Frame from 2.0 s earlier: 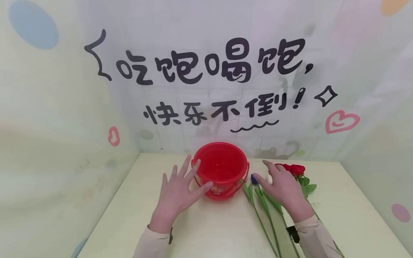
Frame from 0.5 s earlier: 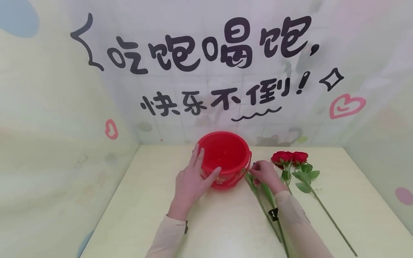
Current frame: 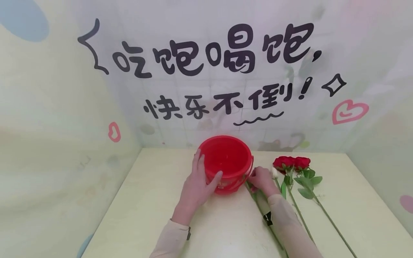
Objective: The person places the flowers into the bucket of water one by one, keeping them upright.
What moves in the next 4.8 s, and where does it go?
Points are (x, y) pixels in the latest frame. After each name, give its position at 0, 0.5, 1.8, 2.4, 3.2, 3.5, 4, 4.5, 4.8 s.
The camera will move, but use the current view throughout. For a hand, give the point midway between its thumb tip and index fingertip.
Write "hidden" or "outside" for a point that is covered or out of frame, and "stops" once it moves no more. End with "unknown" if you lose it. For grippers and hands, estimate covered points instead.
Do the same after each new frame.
pink tulip: (256, 199) (254, 198) (261, 178) (266, 163) (258, 135) (254, 124) (242, 125) (230, 139) (227, 145)
right hand: (243, 179) (240, 180) (258, 152) (270, 136) (272, 101) (271, 91) (252, 98) (232, 115) (226, 122)

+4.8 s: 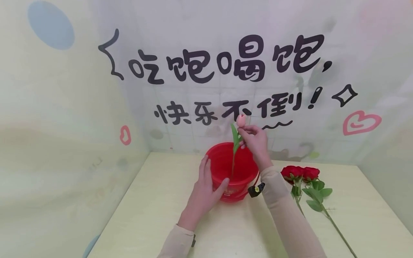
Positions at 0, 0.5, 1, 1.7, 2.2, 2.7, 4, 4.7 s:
pink tulip: (235, 150) (229, 157) (228, 157) (229, 159) stops
right hand: (234, 128) (227, 136) (225, 136) (226, 139) (230, 137) (236, 140) (273, 185) (268, 186)

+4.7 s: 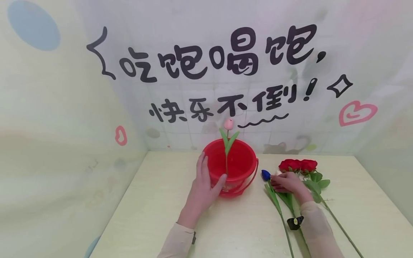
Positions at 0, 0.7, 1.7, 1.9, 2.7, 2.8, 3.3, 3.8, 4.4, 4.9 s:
blue tulip: (279, 208) (279, 208) (281, 209) (278, 208) (272, 194) (272, 193) (272, 187) (275, 179) (270, 163) (271, 146)
right hand: (265, 179) (263, 182) (265, 180) (264, 178) (265, 161) (265, 159) (272, 150) (282, 139) (288, 126) (300, 117)

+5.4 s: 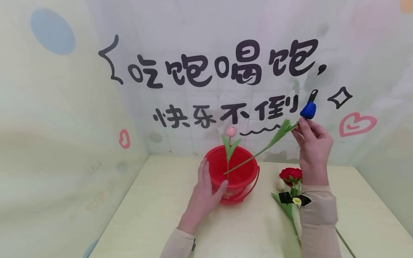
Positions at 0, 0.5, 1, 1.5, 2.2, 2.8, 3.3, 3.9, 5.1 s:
blue tulip: (268, 146) (254, 151) (245, 154) (241, 159) (236, 161) (236, 161) stops
right hand: (295, 118) (270, 120) (253, 125) (241, 129) (233, 133) (230, 133) stops

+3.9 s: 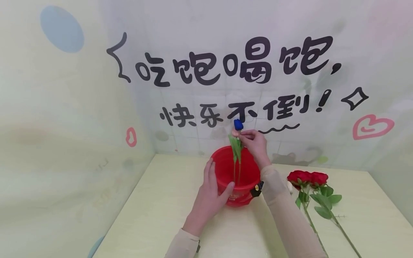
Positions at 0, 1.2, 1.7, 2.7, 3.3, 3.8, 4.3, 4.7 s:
right hand: (234, 134) (235, 135) (235, 133) (234, 135) (246, 143) (269, 150) (280, 172) (288, 192)

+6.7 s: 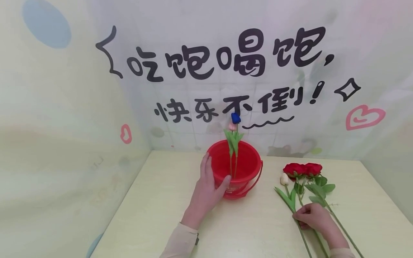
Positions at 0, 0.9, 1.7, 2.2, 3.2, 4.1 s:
white tulip: (295, 213) (298, 212) (295, 189) (290, 167) (267, 138) (248, 121)
right hand: (289, 216) (289, 210) (284, 190) (275, 168) (259, 140) (243, 124)

